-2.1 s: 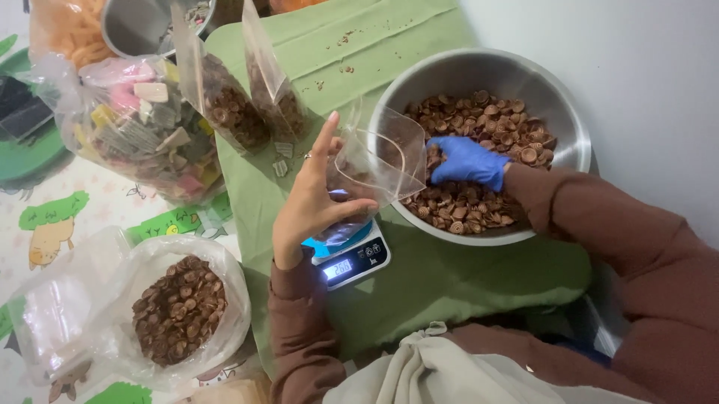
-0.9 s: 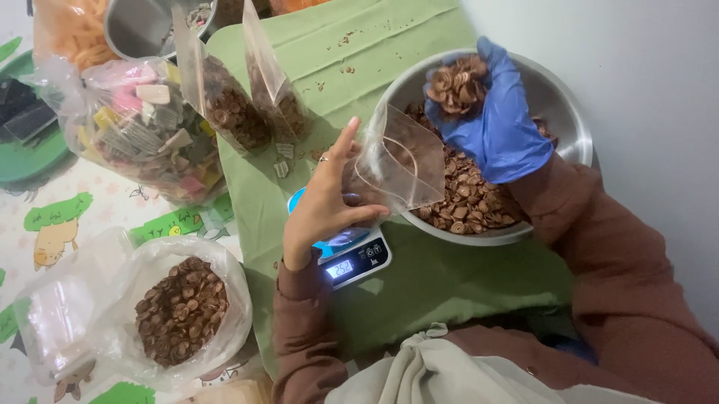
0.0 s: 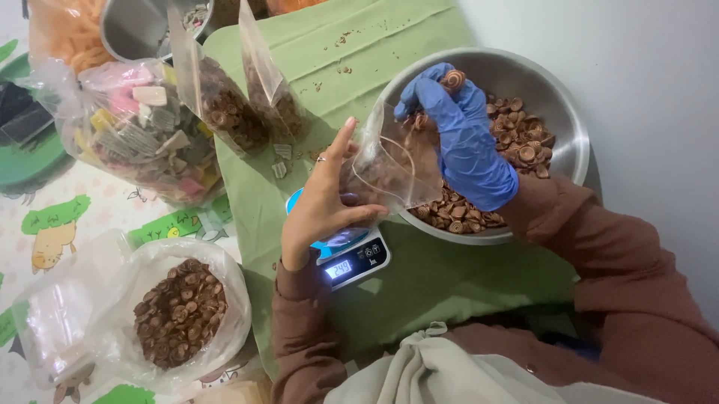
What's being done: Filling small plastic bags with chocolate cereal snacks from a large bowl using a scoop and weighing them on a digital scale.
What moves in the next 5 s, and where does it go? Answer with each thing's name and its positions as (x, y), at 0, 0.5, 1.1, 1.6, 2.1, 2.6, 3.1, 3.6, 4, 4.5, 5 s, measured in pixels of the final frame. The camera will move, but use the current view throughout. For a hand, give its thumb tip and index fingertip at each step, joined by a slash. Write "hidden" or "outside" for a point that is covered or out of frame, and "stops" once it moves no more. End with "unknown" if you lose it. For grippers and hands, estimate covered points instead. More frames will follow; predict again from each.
right hand: (415, 82)/(408, 101) (427, 87)/(393, 113) (436, 89)/(418, 116) (446, 125)/(440, 132) (466, 141)/(471, 149) (475, 155)/(465, 161) (465, 145)/(465, 150) (462, 179)/(463, 160) (457, 190)/(459, 152) (462, 193)/(443, 154) (466, 188)/(444, 157)

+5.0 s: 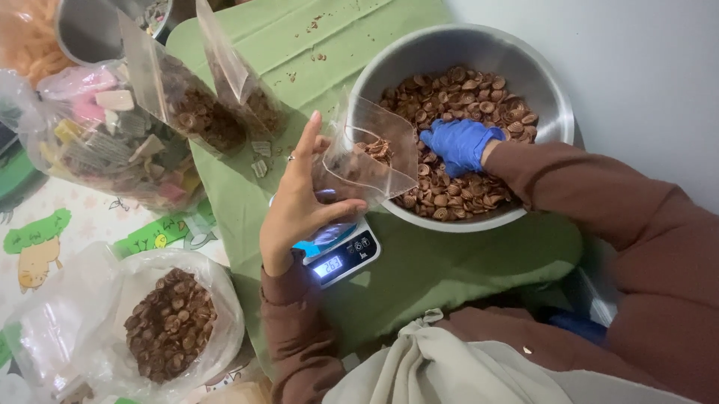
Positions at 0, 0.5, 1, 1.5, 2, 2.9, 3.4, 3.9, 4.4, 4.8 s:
handful of chocolate cereal: hidden hidden hidden (436, 113) (438, 111) (435, 106) (437, 110) (440, 84) (403, 91) (384, 127)
right hand: (453, 171)/(429, 141) (445, 165)/(425, 143) (441, 159)/(423, 143) (423, 134)/(416, 115) (424, 93)/(415, 89) (431, 59)/(415, 84) (424, 77)/(425, 89) (439, 42)/(433, 57) (412, 31)/(385, 62) (377, 79)/(366, 92)

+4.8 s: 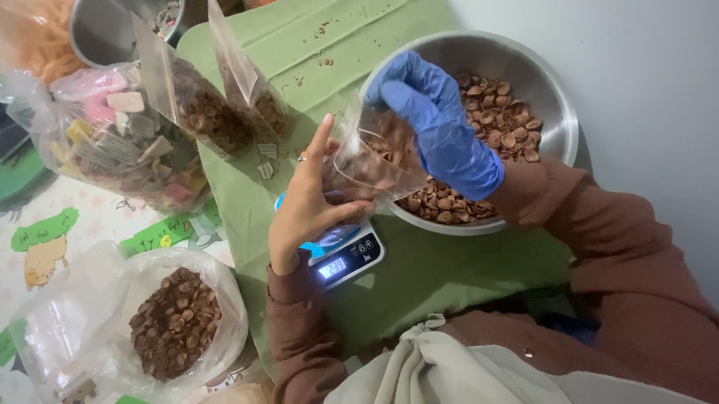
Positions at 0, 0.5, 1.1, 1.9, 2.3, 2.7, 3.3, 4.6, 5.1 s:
clear zip pouch: (370, 164) (371, 165) (377, 163) (373, 163) (374, 163) (371, 163) (372, 167) (369, 166) (345, 170)
handful of chocolate cereal: hidden hidden hidden hidden hidden (442, 134) (406, 111) hidden hidden
left hand: (373, 207)/(328, 120) (372, 208)/(331, 120) (374, 209)/(332, 123) (368, 209)/(332, 121) (372, 210)/(332, 120) (379, 213)/(328, 117) (374, 208)/(333, 122) (373, 208)/(330, 120) (345, 198)/(285, 116)
right hand: (385, 83)/(375, 94) (402, 91)/(408, 125) (439, 166)/(447, 150) (436, 187)/(424, 153) (432, 172)/(417, 166) (422, 125)/(422, 115) (377, 102)/(385, 86) (425, 113)/(380, 106) (361, 184)/(381, 101)

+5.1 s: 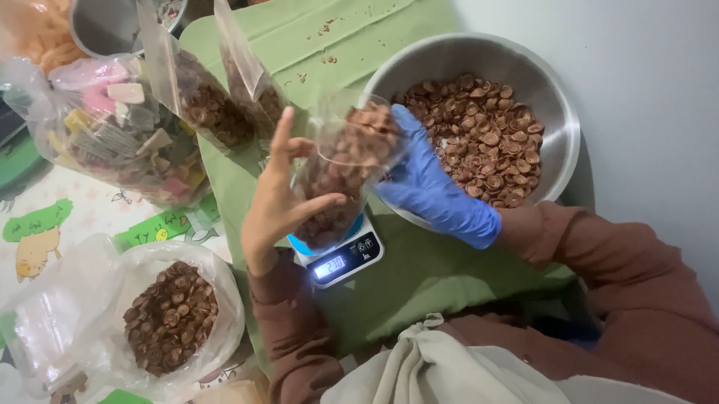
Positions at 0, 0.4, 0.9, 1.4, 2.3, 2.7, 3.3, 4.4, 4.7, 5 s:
clear zip pouch: (346, 168) (325, 182) (302, 160) (300, 159) (298, 197) (303, 194) (307, 188) (306, 182) (303, 189) (302, 197)
left hand: (345, 197)/(287, 112) (335, 199)/(265, 114) (323, 200)/(215, 126) (253, 167)/(265, 164) (297, 249)/(267, 163) (308, 232)/(299, 188) (301, 249)/(261, 161) (299, 246)/(262, 159) (295, 245)/(260, 159) (322, 236)/(319, 181)
right hand: (362, 183)/(384, 101) (360, 167)/(352, 127) (344, 158)/(319, 134) (337, 119)/(326, 122) (341, 206)/(314, 158) (347, 190)/(342, 176) (347, 193)/(330, 162) (342, 209)/(313, 156) (354, 223)/(340, 149) (325, 249)/(322, 171)

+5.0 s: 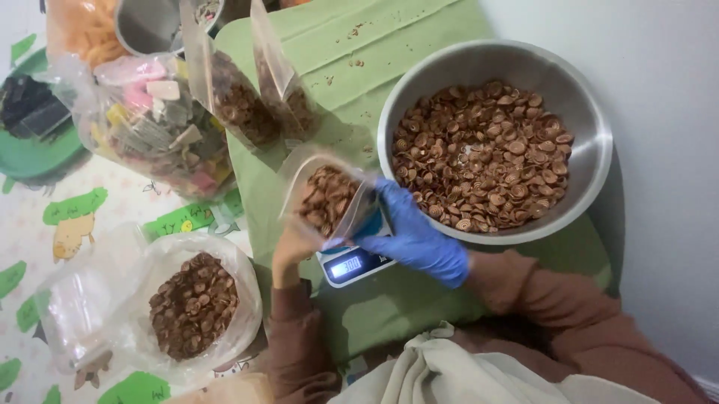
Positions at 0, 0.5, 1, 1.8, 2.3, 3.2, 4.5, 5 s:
clear zip pouch: (328, 200) (362, 244) (387, 256) (399, 268) (397, 287) (387, 287) stops
left hand: (344, 239)/(344, 184) (375, 287)/(353, 243) (390, 261)/(377, 246) (364, 250)/(373, 247) (373, 260)/(375, 259) (368, 264)/(374, 263) (374, 257)/(377, 257) (372, 255)/(376, 258)
right hand: (348, 252)/(349, 176) (371, 275)/(364, 221) (366, 264)/(376, 228) (430, 250)/(434, 243) (419, 277)/(411, 248) (411, 297)/(425, 275) (403, 269)/(410, 267) (396, 269)/(401, 265)

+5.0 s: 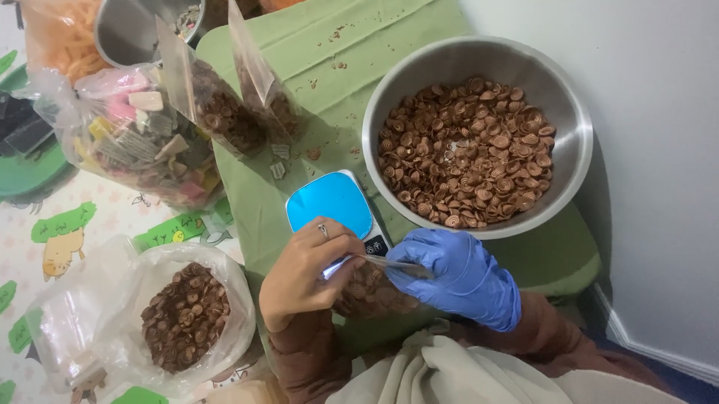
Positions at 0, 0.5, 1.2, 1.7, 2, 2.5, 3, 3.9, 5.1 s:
left hand: (361, 257)/(365, 259) (364, 256)/(365, 260) (372, 255)/(374, 257) (381, 256)/(378, 253) (386, 255)/(379, 254) (374, 252)/(375, 253) (367, 249)/(369, 250) (365, 270)/(375, 266) (381, 263)/(378, 266)
right hand: (386, 269)/(391, 265) (386, 269)/(391, 267) (384, 268)/(408, 274) (390, 267)/(406, 267) (391, 263)/(400, 261) (389, 266)/(404, 265) (389, 269)/(410, 268) (396, 279)/(415, 279) (390, 270)/(406, 263)

